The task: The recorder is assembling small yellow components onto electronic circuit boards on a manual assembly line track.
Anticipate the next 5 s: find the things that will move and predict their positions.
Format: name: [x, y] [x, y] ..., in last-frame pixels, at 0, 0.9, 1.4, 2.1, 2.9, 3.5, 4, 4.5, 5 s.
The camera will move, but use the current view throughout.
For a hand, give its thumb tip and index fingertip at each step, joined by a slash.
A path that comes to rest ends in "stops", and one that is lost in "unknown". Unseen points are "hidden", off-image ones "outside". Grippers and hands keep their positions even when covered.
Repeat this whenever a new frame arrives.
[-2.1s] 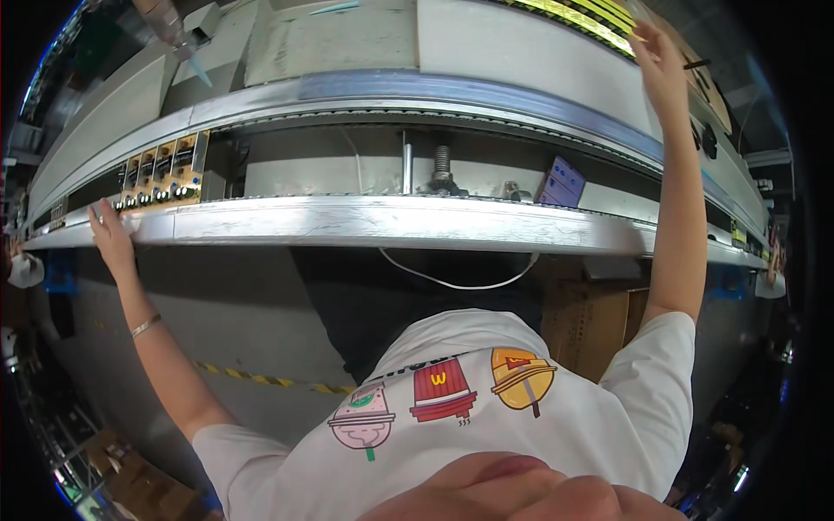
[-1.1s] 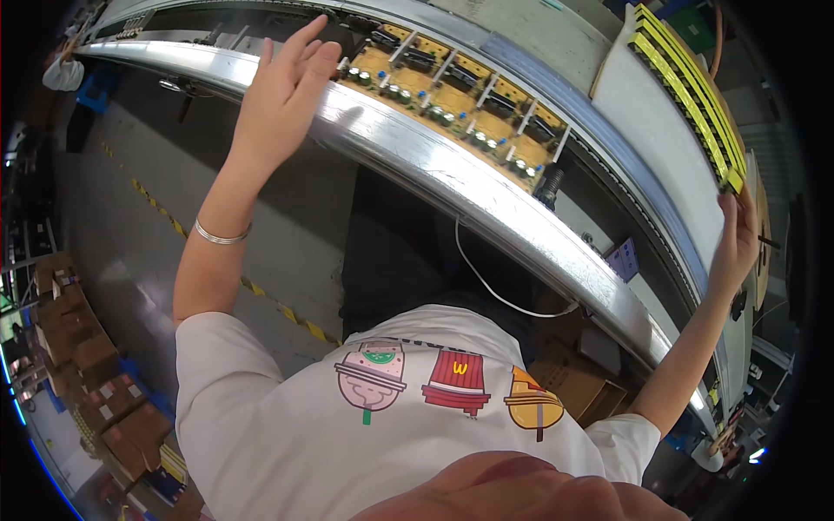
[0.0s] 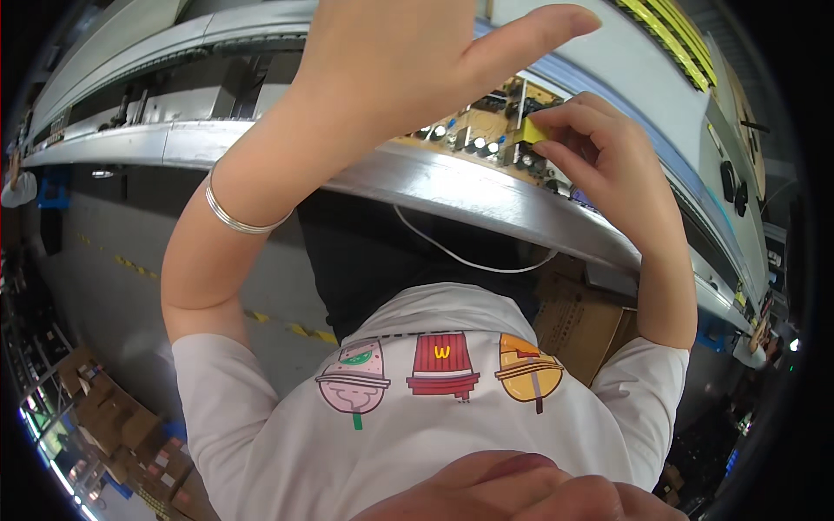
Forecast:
small yellow transformer: [530, 130] [623, 176] stops
small yellow transformer: hidden [650, 39] [523, 123] [531, 131] [599, 161] stops
small yellow transformer: hidden hidden hidden hidden [693, 65] [539, 130] [542, 140] [554, 144] [580, 163]
left hand: [535, 21]/outside outside outside outside outside outside outside outside outside
right hand: [554, 147]/[544, 126] [648, 62]/[654, 33] [539, 141]/[540, 121] [560, 149]/[551, 130] [696, 61]/[704, 49] [562, 151]/[554, 120] [563, 160]/[560, 135] [573, 159]/[567, 134] [673, 68]/[675, 51]

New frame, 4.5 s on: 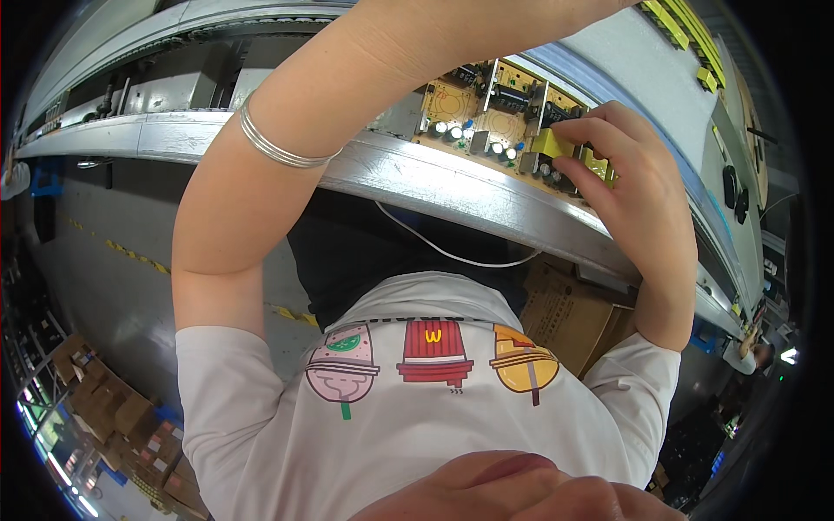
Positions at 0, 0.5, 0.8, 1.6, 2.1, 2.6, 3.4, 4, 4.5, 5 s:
circuit board panel with five sections: [537, 143] [537, 143] [537, 143] [537, 143] [537, 143] [537, 143] [537, 143] [537, 143] [537, 143] [599, 177]
small yellow transformer: [549, 145] [609, 191] stops
small yellow transformer: hidden hidden [705, 77] [540, 128] [545, 139] [576, 166] stops
small yellow transformer: hidden hidden hidden hidden hidden hidden [569, 91] [512, 133] [531, 142] [531, 142]
right hand: [570, 160]/[566, 133] [684, 73]/[687, 56] [704, 83]/[710, 73] [560, 151]/[561, 128] [567, 161]/[568, 138] [586, 114]/[581, 84] [600, 114]/[599, 82] [550, 149]/[551, 128] [701, 166]/[695, 177] [673, 176]/[661, 216]

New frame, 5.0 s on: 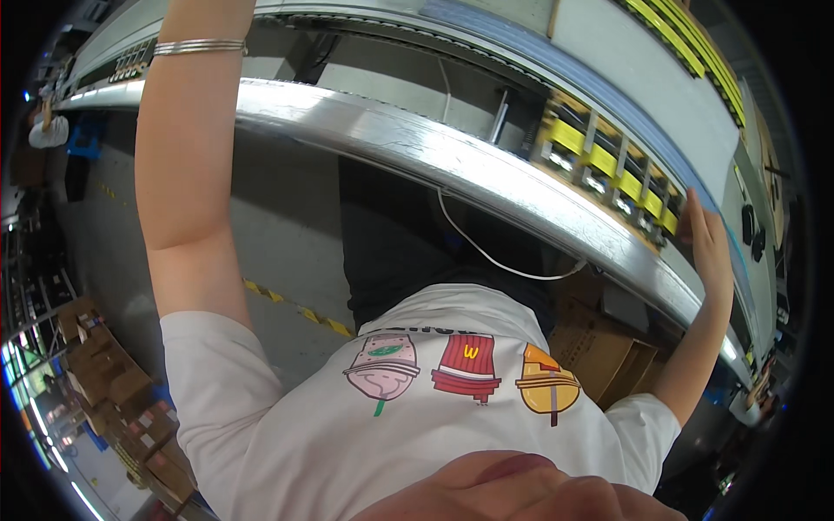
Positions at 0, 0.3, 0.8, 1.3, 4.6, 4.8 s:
circuit board panel with five sections: [625, 180] [609, 168] [612, 173] [655, 201] stops
glue dispenser with blue nozzle: hidden hidden [729, 264] [725, 245] hidden hidden
right hand: [691, 191]/[682, 232] [678, 183]/[664, 212] [683, 195]/[657, 204] [643, 347]/[653, 342] [613, 335]/[608, 313] [611, 334]/[607, 311]

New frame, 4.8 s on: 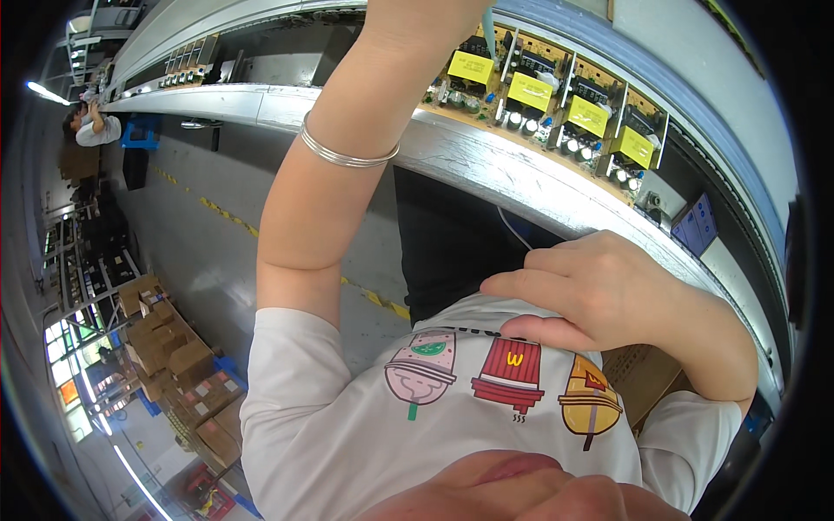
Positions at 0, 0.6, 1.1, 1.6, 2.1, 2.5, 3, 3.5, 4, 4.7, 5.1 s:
circuit board panel with five sections: [528, 94] [528, 94] [528, 94] [528, 94] [528, 94] [528, 94] [528, 94] [574, 81] [679, 174] [739, 236] [710, 175]
circuit board panel with five sections: [190, 63] [190, 63] [190, 63] [190, 63] [190, 63] [190, 63] [213, 55] [245, 35] [268, 33] [287, 42] [275, 48]
glue dispenser with blue nozzle: hidden [520, 36] [474, 13] [495, 25] outside outside outside stops
right hand: [512, 321]/[502, 284] [516, 315]/[509, 283] [519, 318]/[516, 287] [518, 317]/[512, 285] [511, 320]/[501, 289] [499, 316]/[495, 283] [454, 215]/[446, 162] [446, 136]/[497, 103] [570, 174]/[607, 145] [682, 245]/[704, 223] [647, 217]/[686, 197]

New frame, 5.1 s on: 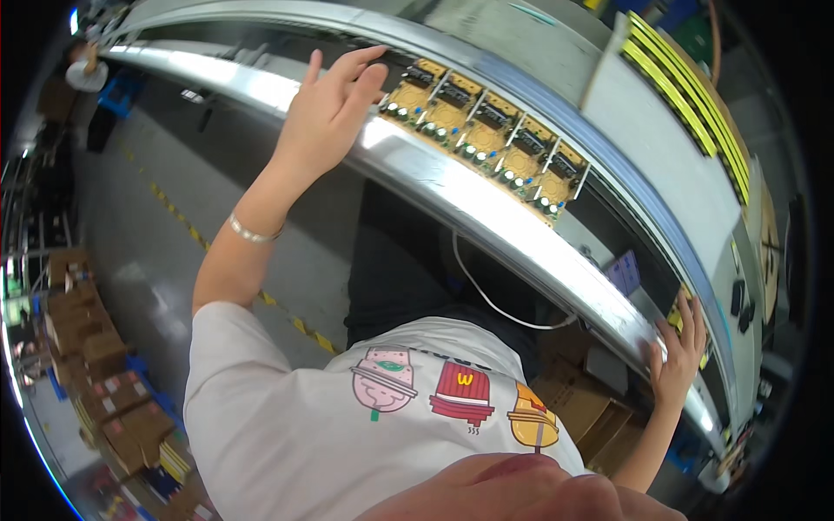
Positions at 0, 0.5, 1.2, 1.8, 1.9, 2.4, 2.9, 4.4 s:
circuit board panel with five sections: [687, 328] [669, 291] stops
circuit board panel with five sections: [485, 137] [552, 187] stops
small yellow transformer: hidden hidden [573, 174] [567, 188] [567, 188] [572, 195] stops
small yellow transformer: hidden hidden hidden hidden hidden hidden [669, 125] [568, 197]
left hand: [386, 75]/[380, 53] [551, 138]/[559, 74] [644, 87]/[623, 82] [657, 90]/[641, 68] [659, 83]/[645, 59] [641, 65]/[620, 30] [647, 41]/[631, 18] outside
right hand: [647, 337]/[661, 322] [689, 145]/[702, 120] [579, 204]/[584, 177] [579, 216]/[580, 194] [578, 217]/[578, 195] [668, 122]/[672, 101] [668, 141]/[678, 124] [585, 165]/[586, 147]

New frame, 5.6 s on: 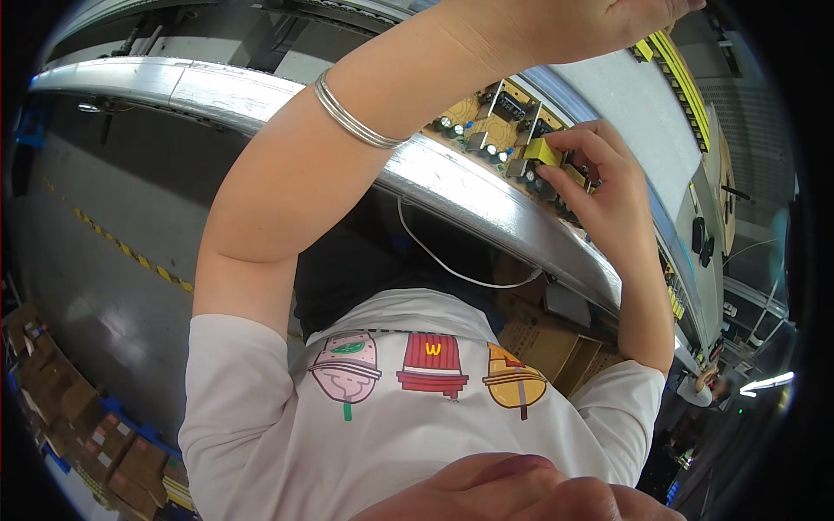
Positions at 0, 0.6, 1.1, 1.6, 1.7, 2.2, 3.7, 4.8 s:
circuit board panel with five sections: [532, 150] [532, 150] [532, 150] [532, 150] [532, 150] [532, 150] [532, 150] [607, 211]
small yellow transformer: hidden hidden [645, 56] [552, 149] [547, 154] [550, 159] hidden [584, 192]
small yellow transformer: hidden hidden hidden hidden hidden hidden [547, 154] [557, 169]
right hand: [551, 168]/[552, 147] [589, 153]/[581, 131] [639, 63]/[649, 50] [565, 173]/[561, 145] [560, 176]/[557, 150] [563, 180]/[559, 157] [561, 175]/[562, 157] [660, 231]/[640, 258]

